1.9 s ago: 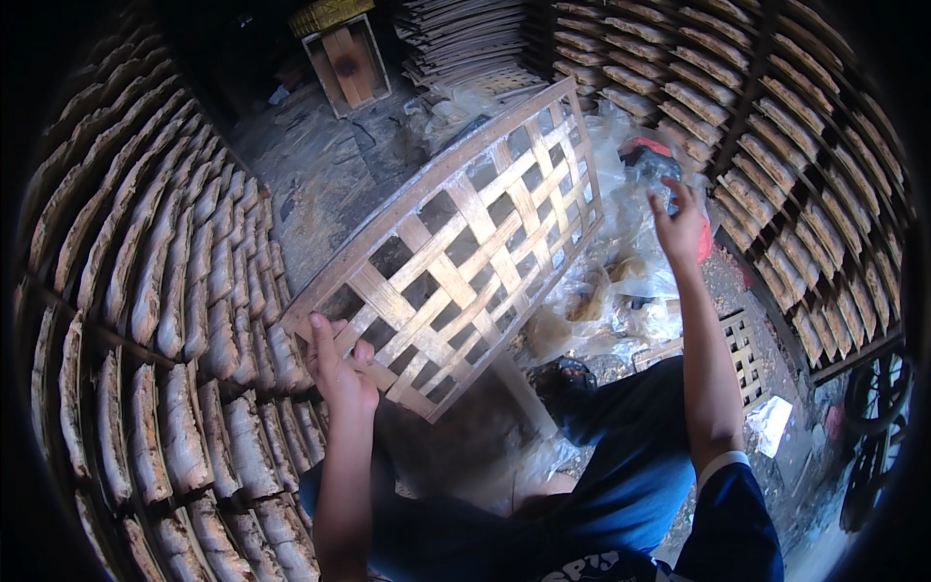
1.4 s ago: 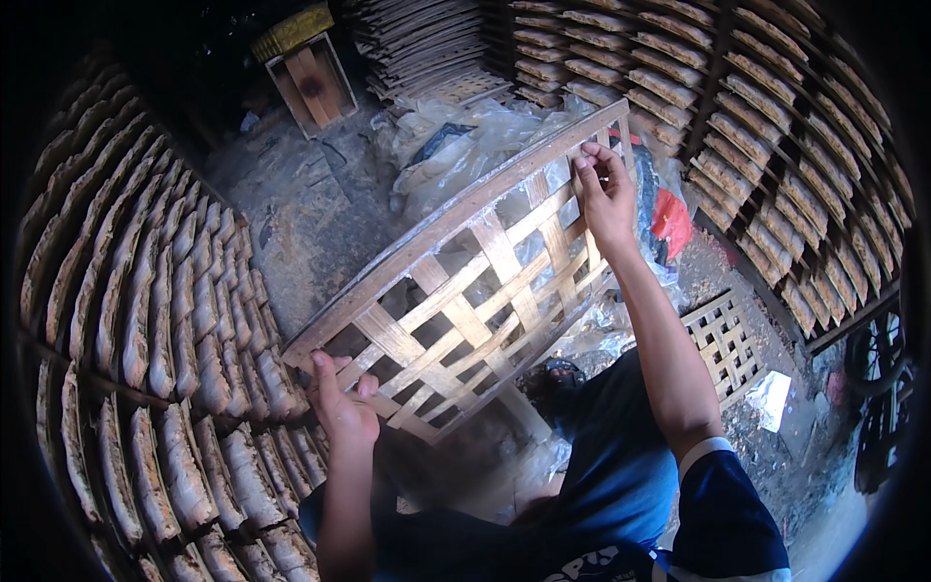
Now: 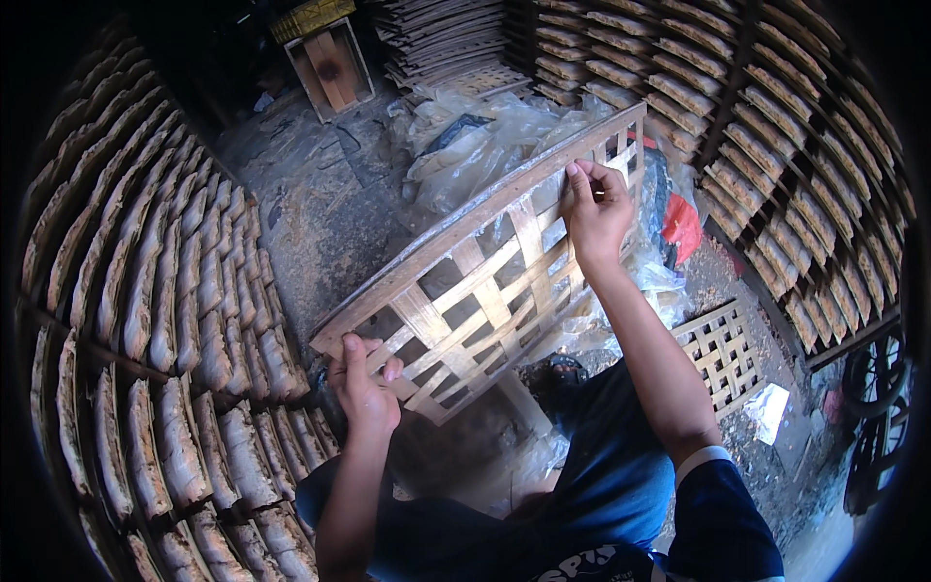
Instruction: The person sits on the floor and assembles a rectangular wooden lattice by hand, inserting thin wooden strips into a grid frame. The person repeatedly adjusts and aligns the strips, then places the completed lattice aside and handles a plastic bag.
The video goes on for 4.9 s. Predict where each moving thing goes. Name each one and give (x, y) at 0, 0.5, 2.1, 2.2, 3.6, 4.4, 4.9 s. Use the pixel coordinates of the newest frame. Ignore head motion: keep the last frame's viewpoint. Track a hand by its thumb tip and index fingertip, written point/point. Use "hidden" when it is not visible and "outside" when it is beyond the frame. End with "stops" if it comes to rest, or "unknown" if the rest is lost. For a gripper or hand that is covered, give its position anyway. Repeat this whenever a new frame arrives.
woven bamboo lattice tray: (498, 282) (495, 283) (460, 253) (457, 251) (465, 207) (448, 197) (442, 212)
left hand: (339, 337)/(365, 347) (347, 337)/(373, 350) (295, 330)/(330, 337) (291, 330)/(325, 337) (249, 357)/(294, 350) (240, 349)/(285, 347) (255, 344)/(296, 341)
right hand: (570, 170)/(575, 168) (544, 181)/(546, 182) (654, 209)/(660, 203) (648, 209)/(654, 202) (575, 208)/(582, 198) (555, 239)/(566, 231) (581, 220)/(584, 203)

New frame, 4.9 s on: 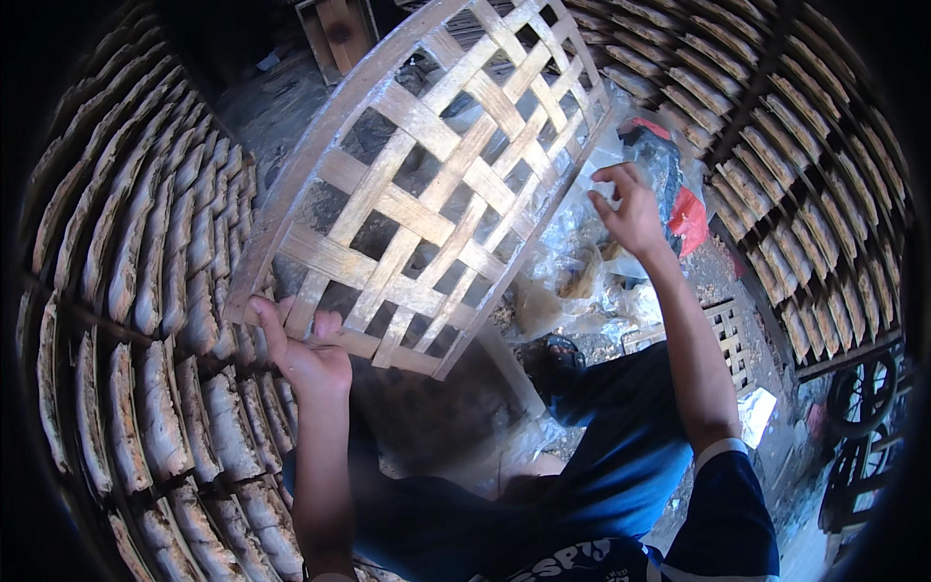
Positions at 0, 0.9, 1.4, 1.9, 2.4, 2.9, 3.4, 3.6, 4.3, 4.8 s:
woven bamboo lattice tray: (454, 175) (455, 194) (440, 187) (440, 188) (430, 192) (417, 193) (415, 196) (413, 194) (479, 207) (507, 263)
left hand: (245, 305)/(288, 303) (251, 314)/(293, 313) (246, 306)/(290, 304) (241, 306)/(285, 304) (244, 310)/(293, 304) (248, 305)/(294, 301) (253, 301)/(290, 299) (254, 302)/(291, 302) (311, 278)/(357, 278) (392, 260)/(419, 276)
right hand: (594, 197)/(599, 180) (532, 241)/(537, 234) (620, 190)/(624, 176) (534, 243)/(536, 232) (517, 265)/(517, 257) (488, 310)/(491, 300) (533, 218)/(544, 208) (555, 205)/(568, 180) (416, 316)/(405, 297) (455, 323)/(453, 310)

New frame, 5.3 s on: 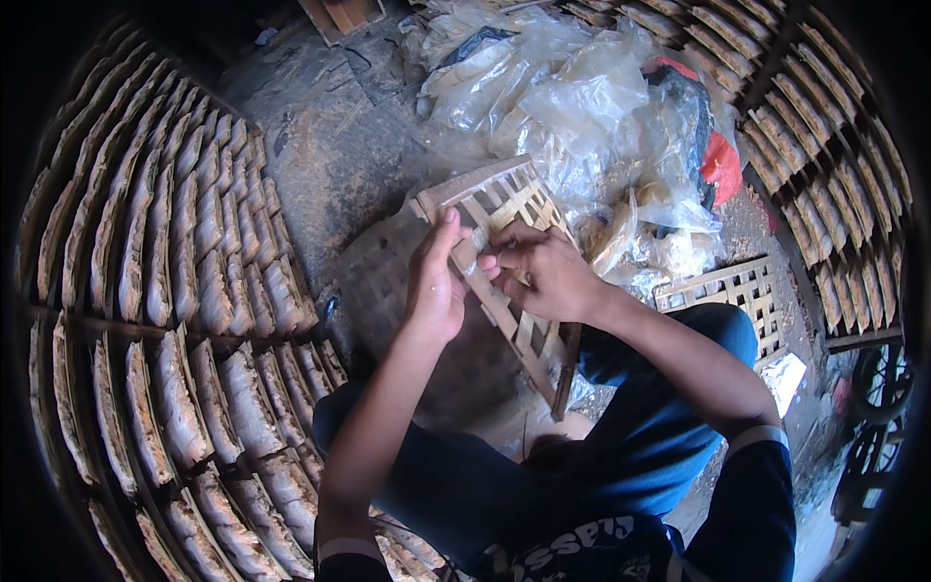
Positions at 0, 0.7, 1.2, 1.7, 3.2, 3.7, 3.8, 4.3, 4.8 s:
woven bamboo lattice tray: (521, 255) (524, 258) (531, 251) (527, 248) (531, 260) (524, 262) (524, 258) (452, 217) (426, 221)
left hand: (442, 210)/(461, 228) (448, 240)/(471, 242) (447, 234)/(473, 236) (447, 237)/(473, 236) (435, 241)/(457, 242) (422, 247)/(435, 238) (417, 245)/(429, 234) (250, 244)/(271, 227) (230, 273)/(254, 249)
right hand: (509, 284)/(494, 271) (503, 281)/(495, 264) (502, 278)/(500, 256) (497, 288)/(498, 266) (596, 171)/(591, 152) (643, 177)/(641, 117) (622, 210)/(617, 134) (594, 240)/(565, 180) (565, 223)/(515, 188)

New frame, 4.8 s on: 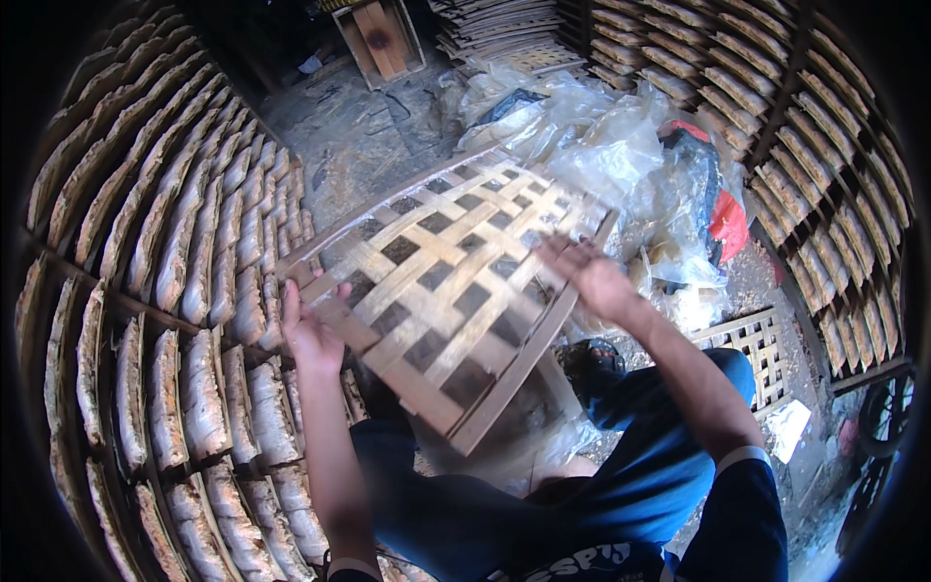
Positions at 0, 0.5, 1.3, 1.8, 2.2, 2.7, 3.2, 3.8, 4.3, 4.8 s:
woven bamboo lattice tray: (458, 266) (645, 119) (531, 185) (510, 212) (552, 253) (601, 266) (600, 268) (586, 263) stops
left hand: (277, 289)/(300, 272) (371, 282)/(382, 270) (416, 279)/(429, 269) (413, 286)/(419, 296) (449, 309)/(443, 326) (486, 319)/(474, 336) (490, 324)/(478, 340) (486, 323)/(470, 340) stops
right hand: (576, 275)/(535, 243) (711, 171)/(718, 171) (651, 179)/(646, 191) (601, 164)/(621, 141) (569, 162)/(585, 135) (597, 153)/(610, 137) (592, 156)/(597, 150) (579, 170)/(582, 164) (559, 194)/(563, 183) (547, 201)/(556, 195)

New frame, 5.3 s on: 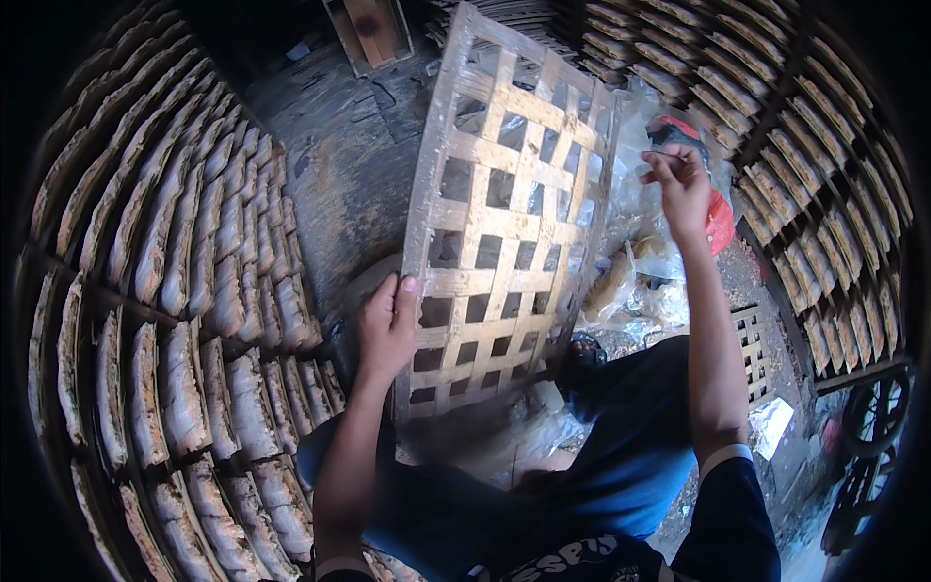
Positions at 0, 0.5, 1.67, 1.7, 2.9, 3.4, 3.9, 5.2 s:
woven bamboo lattice tray: (512, 221) (493, 204) (512, 237) (507, 233) (494, 209) (489, 205) (544, 187) (401, 188)
left hand: (408, 280)/(411, 298) (391, 270)/(401, 286) (421, 288)/(422, 308) (413, 282)/(419, 303) (402, 265)/(428, 273) (393, 275)/(417, 282) (453, 278)/(469, 283) (281, 279)/(314, 280)
right hand: (652, 157)/(658, 151) (630, 165)/(636, 153) (540, 168)/(543, 163) (567, 153)/(570, 148) (439, 292)/(434, 278) (636, 153)/(640, 143) (467, 233)/(461, 237) (595, 193)/(603, 171)

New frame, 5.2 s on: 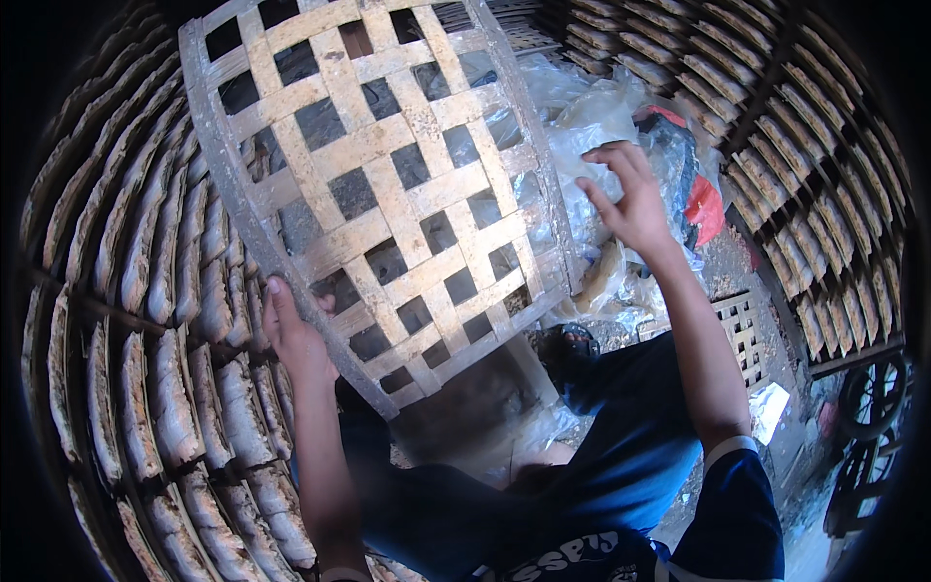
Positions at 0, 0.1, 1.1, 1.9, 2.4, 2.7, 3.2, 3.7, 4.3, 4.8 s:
woven bamboo lattice tray: (386, 182) (387, 182) (390, 181) (424, 177) (411, 176) (387, 180) (386, 192) (369, 191) (377, 189) (385, 190)
left hand: (266, 281)/(300, 280) (266, 281)/(299, 279) (281, 288)/(310, 288) (309, 298)/(338, 304) (292, 290)/(325, 293) (274, 285)/(307, 284) (263, 280)/(294, 281) (260, 283)/(291, 280) (268, 278)/(300, 280) (272, 277)/(304, 276)
right hand: (585, 181)/(593, 159) (566, 186)/(570, 163) (602, 153)/(607, 147) (557, 191)/(560, 180) (637, 146)/(641, 144) (660, 167)/(669, 156) (555, 214)/(551, 194) (544, 231)/(546, 224) (634, 176)/(644, 149) (548, 219)/(537, 194)

